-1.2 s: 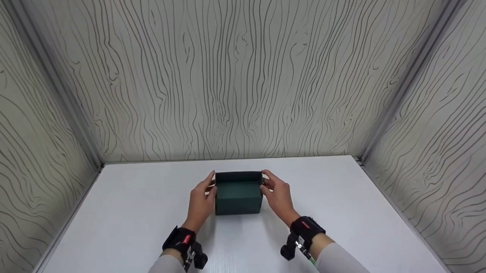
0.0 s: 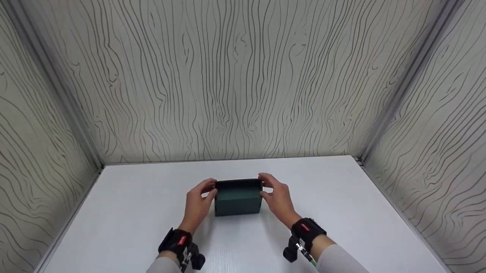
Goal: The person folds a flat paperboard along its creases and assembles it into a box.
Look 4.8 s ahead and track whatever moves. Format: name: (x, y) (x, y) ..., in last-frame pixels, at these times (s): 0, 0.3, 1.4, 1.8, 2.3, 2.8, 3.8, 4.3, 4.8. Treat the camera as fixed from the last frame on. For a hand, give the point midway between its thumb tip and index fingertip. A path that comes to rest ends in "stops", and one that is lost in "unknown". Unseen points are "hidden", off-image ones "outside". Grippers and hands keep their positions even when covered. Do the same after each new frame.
left hand: (223, 191) (223, 194) (224, 198) (225, 199) (225, 203) stops
right hand: (265, 191) (264, 192) (264, 194) (264, 195) (263, 198) stops

